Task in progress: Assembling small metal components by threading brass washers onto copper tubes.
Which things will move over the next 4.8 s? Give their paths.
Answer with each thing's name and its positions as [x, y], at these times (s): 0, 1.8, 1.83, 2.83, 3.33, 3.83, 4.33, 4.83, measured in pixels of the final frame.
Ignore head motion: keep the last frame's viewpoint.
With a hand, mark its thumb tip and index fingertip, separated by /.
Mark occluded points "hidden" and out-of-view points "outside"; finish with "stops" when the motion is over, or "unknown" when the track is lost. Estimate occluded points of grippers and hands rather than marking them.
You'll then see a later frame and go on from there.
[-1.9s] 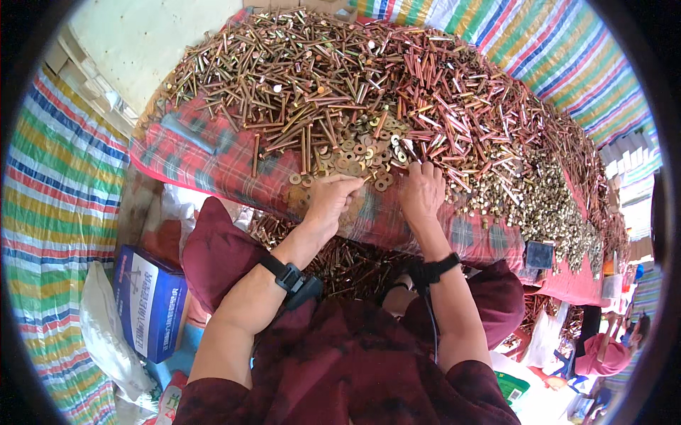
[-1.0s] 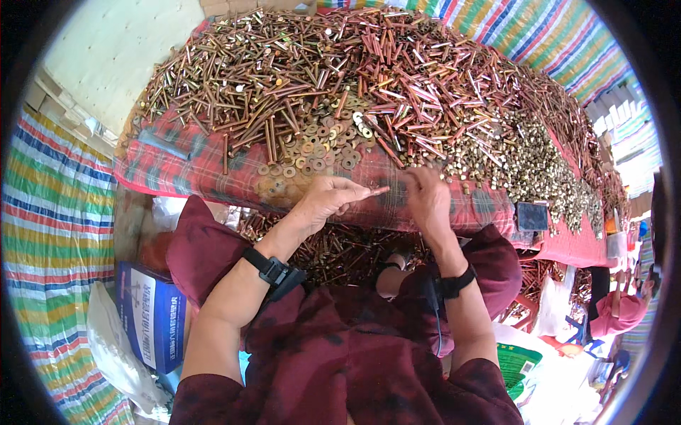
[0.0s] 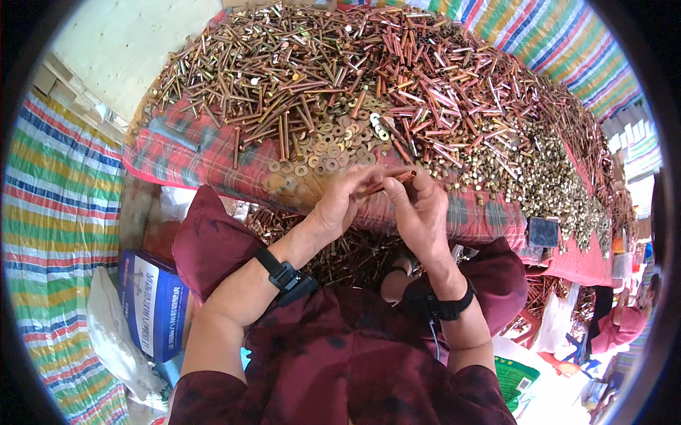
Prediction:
brass-coloured bolt: [375, 188] [373, 182] [373, 183] [364, 191] [364, 198] [369, 214] hidden hidden
copper sleeve tube: [392, 182] [379, 180] [379, 181] [369, 191] [369, 198] [372, 215] hidden hidden
small brass cone nut: hidden hidden hidden [385, 189] [383, 197] [385, 218] hidden hidden
brass-coloured bolt: [281, 136] [281, 136] [281, 136] [281, 136] [281, 136] [281, 136] [286, 137] [343, 177]
left hand: [369, 171]/[378, 173] [370, 179]/[368, 188] [370, 180]/[367, 189] [359, 192]/[354, 198] [358, 196]/[353, 200] [361, 212]/[356, 219] [292, 153]/[282, 141] [338, 176]/[345, 179]
right hand: [388, 180]/[390, 179] [429, 175]/[435, 173] [430, 175]/[436, 172] [386, 192]/[385, 182] [383, 203]/[398, 156] [387, 190]/[397, 161] [366, 168]/[368, 158] [383, 162]/[383, 161]

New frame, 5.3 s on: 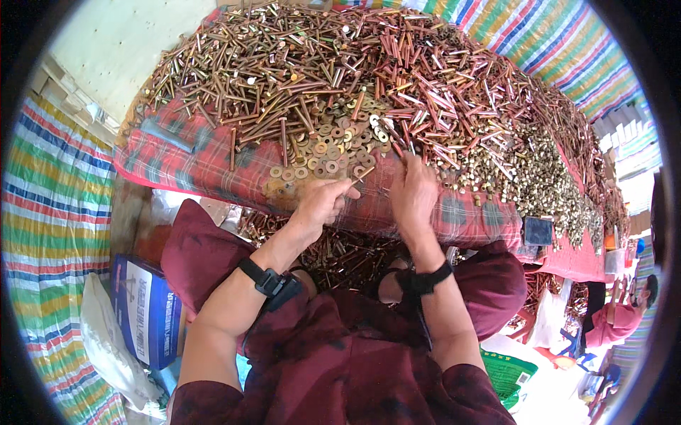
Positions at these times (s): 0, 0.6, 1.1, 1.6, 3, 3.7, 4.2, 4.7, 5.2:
brass-coloured bolt: [360, 177] [356, 176] [357, 213] [363, 190] [367, 202] [364, 205] [359, 203] [364, 235] hidden
copper sleeve tube: [400, 152] [388, 177] [363, 211] [370, 188] [375, 202] [373, 205] [370, 203] [374, 238] hidden
small brass cone nut: hidden hidden hidden [415, 174] [389, 200] [387, 206] [383, 204] [388, 245] hidden
left hand: [351, 180]/[355, 197] [342, 179]/[343, 187] [361, 194]/[364, 199] [359, 188]/[359, 193] [364, 200]/[360, 202] [362, 201]/[357, 203] [359, 200]/[356, 204] [361, 224]/[355, 228] [293, 146]/[282, 142]
right hand: [398, 166]/[402, 160] [406, 188]/[404, 177] [378, 208]/[374, 201] [413, 179]/[417, 171] [391, 196]/[387, 211] [387, 203]/[391, 175] [381, 203]/[402, 161] [386, 196]/[393, 174] [340, 174]/[345, 161]

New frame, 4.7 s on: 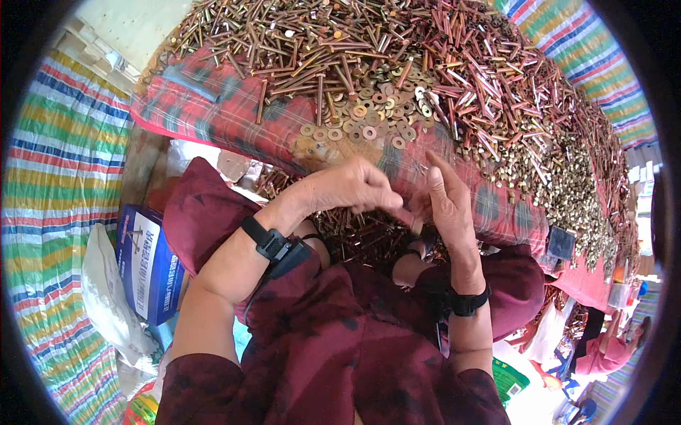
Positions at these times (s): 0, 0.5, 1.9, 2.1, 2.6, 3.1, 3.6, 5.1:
brass-coloured bolt: [320, 100] [321, 93] [385, 141] [376, 136] [375, 140] [372, 146] [387, 160] [393, 169]
brass washer: [369, 133] [369, 132] [403, 132] [373, 140] hidden hidden hidden hidden
copper sleeve tube: hidden hidden hidden hidden [426, 111] [431, 122] [422, 152] [401, 168]
left hand: [392, 200]/[385, 203] [326, 106]/[314, 101] [378, 146]/[380, 148] [369, 139]/[371, 140] [368, 139]/[367, 141] [370, 141]/[369, 148] [380, 146]/[382, 150] [390, 162]/[383, 170]
right hand: [422, 174]/[432, 151] [374, 142]/[382, 130] [406, 141]/[411, 129] [412, 128]/[416, 118] [430, 126]/[435, 115] [432, 122]/[437, 119] [424, 149]/[424, 144] [420, 171]/[416, 162]

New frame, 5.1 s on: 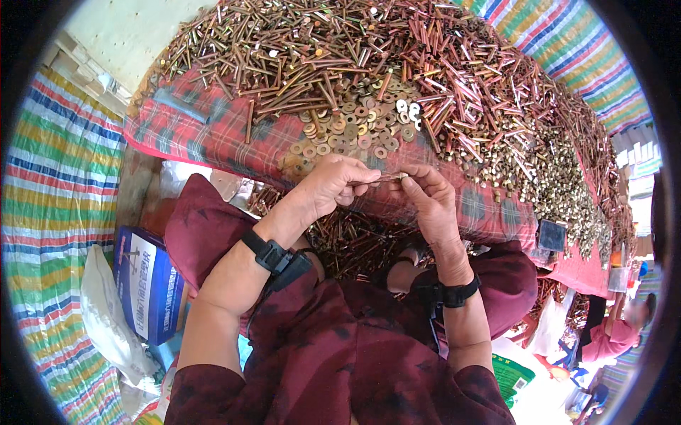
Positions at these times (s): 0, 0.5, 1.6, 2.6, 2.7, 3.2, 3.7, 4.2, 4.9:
brass-coloured bolt: [378, 178] [383, 185] [380, 190] [380, 188] [387, 218] hidden hidden hidden hidden
copper sleeve tube: [386, 177] [391, 184] [387, 191] [387, 188] [393, 221] hidden hidden hidden hidden
small brass cone nut: [403, 175] [404, 184] [400, 191] [399, 190] [404, 226] hidden hidden hidden hidden
brass-coloured bolt: hidden hidden hidden [314, 121] [314, 121] [313, 120] [376, 160] [384, 165] [376, 157]
brass washer: hidden hidden hidden hidden [379, 151] [382, 149] [397, 146] [400, 154] [371, 161]
left hand: [376, 172]/[369, 181] [385, 183]/[375, 191] [383, 186]/[374, 194] [382, 186]/[373, 195] [386, 211]/[378, 215] [321, 127]/[310, 120] [361, 161]/[365, 168] [373, 165]/[372, 179] [365, 158]/[366, 175]
right hand: [405, 179]/[400, 171] [408, 174]/[407, 167] [401, 185]/[410, 155] [402, 184]/[418, 152] [403, 180]/[411, 157] [380, 155]/[386, 146] [399, 150]/[399, 151] [403, 159]/[405, 155] [401, 153]/[405, 141]

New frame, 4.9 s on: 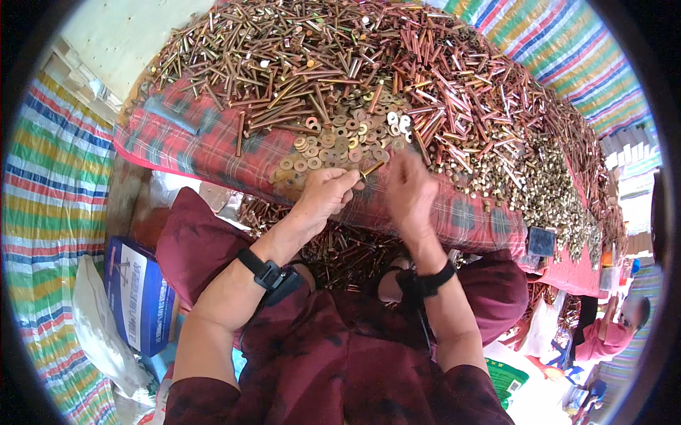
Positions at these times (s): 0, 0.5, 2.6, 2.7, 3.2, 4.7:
brass-coloured bolt: [368, 172] [360, 164] [380, 181] [376, 180] [377, 186] [372, 195]
copper sleeve tube: [421, 148] [401, 166] [384, 179] [381, 179] [384, 184] [379, 194]
small brass cone nut: hidden hidden [432, 169] [422, 170] [400, 181] [392, 195]
left hand: [357, 172]/[358, 189] [353, 166]/[351, 174] [375, 177]/[369, 184] [371, 177]/[364, 183] [368, 179]/[364, 184] [368, 189]/[363, 193]
right hand: [393, 166]/[396, 154] [422, 175]/[419, 166] [430, 172]/[434, 170] [424, 175]/[424, 170] [404, 185]/[402, 176] [395, 194]/[398, 170]

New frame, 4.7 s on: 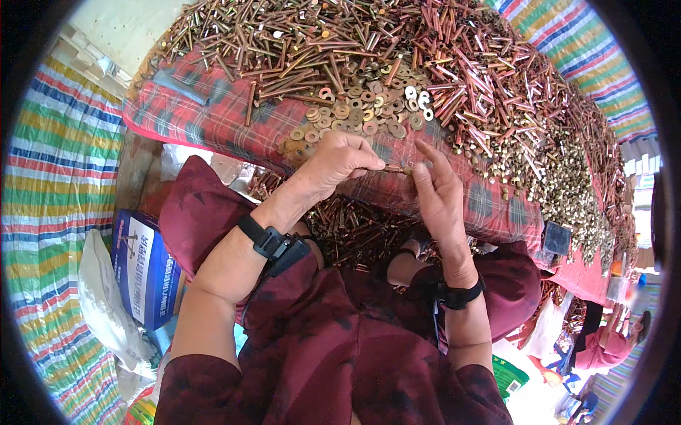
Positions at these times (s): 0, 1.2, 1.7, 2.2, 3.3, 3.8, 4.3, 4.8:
brass-coloured bolt: hidden hidden [334, 86] [398, 151] [397, 156] [398, 166] [397, 159] [390, 166]
brass washer: hidden [398, 131] [401, 127] [408, 144] [397, 158] hidden hidden hidden
copper sleeve tube: hidden hidden hidden hidden [440, 152] [401, 165] [400, 160] [393, 166]
small brass cone nut: hidden hidden hidden hidden hidden hidden [434, 155] [411, 164]
left hand: [382, 163]/[376, 167] [318, 108]/[317, 99] [331, 92]/[329, 88] [393, 151]/[394, 157] [390, 153]/[389, 159] [396, 166]/[393, 171] [391, 156]/[387, 163] [383, 162]/[377, 168]
right hand: [410, 170]/[415, 146] [410, 141]/[417, 132] [397, 129]/[404, 129] [413, 151]/[417, 148] [442, 152]/[456, 136] [448, 157]/[450, 152] [438, 161]/[433, 149] [412, 169]/[413, 157]

